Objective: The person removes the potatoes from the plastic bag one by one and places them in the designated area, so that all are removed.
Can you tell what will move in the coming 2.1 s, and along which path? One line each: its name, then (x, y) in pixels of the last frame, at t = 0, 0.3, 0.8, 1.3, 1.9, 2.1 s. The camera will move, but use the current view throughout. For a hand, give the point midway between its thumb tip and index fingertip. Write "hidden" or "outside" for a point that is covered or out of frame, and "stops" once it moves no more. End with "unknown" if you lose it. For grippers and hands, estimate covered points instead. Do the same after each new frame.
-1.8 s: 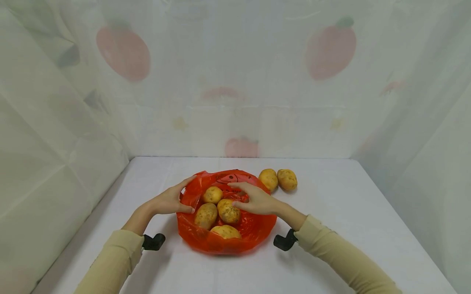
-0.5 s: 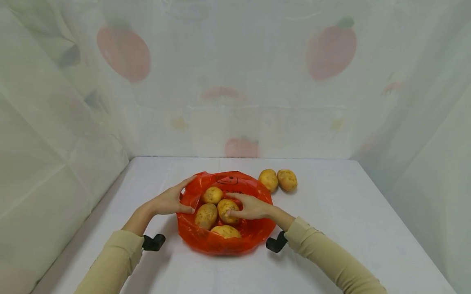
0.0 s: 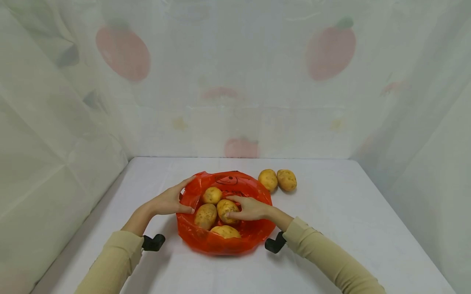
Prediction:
speckled yellow potato: (228, 212) (229, 212) (231, 212) (234, 207) (236, 200) (238, 197)
right hand: (221, 208) (222, 208) (222, 210) (225, 205) (229, 198) (231, 196)

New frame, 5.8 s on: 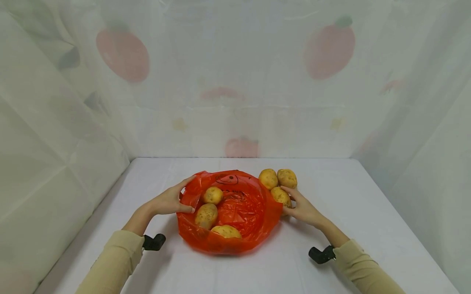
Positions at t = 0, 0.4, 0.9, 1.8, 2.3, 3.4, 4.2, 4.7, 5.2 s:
right hand: (277, 199) (276, 199) (275, 198) (275, 198) (277, 191) (263, 186) (243, 199) (233, 208) (226, 217)

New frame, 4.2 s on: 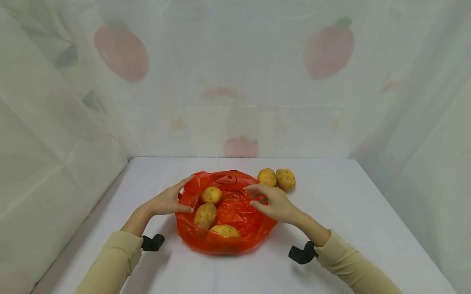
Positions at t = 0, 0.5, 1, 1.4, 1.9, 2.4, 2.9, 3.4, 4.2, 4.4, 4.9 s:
large oval yellow potato: (224, 234) (224, 234) (224, 234) (224, 234) (224, 234) (224, 234) (225, 235) (225, 235) (227, 228) (228, 227) (230, 220)
right hand: (242, 199) (233, 208) (225, 216) (221, 223) (220, 229) (219, 231) (219, 234) (219, 235) (221, 230) (221, 228) (224, 219)

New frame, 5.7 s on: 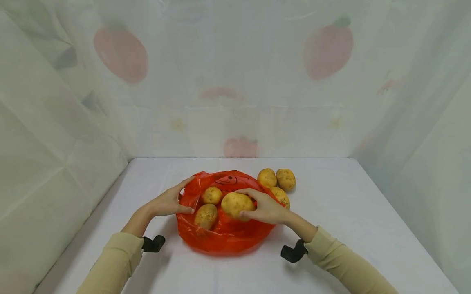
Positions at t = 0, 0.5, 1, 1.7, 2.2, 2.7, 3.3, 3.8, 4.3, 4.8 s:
large oval yellow potato: (238, 206) (247, 196) (258, 190) (274, 183) (286, 184) (292, 184) (297, 190) (299, 193) (300, 198) (301, 200)
right hand: (232, 205) (243, 194) (253, 188) (271, 183) (282, 181) (288, 182) (295, 187) (296, 191) (297, 195) (298, 196)

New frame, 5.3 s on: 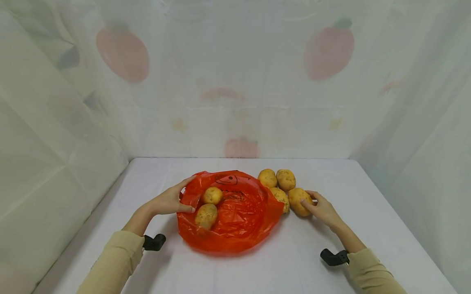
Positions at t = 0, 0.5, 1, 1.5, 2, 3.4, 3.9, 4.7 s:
right hand: (299, 197) (299, 194) (299, 195) (298, 195) (296, 196) (302, 186) (299, 182) (287, 178)

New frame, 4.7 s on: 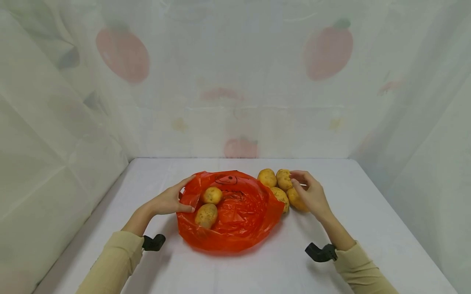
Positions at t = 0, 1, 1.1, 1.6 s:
right hand: (287, 177) (261, 177) (257, 177) (241, 181)

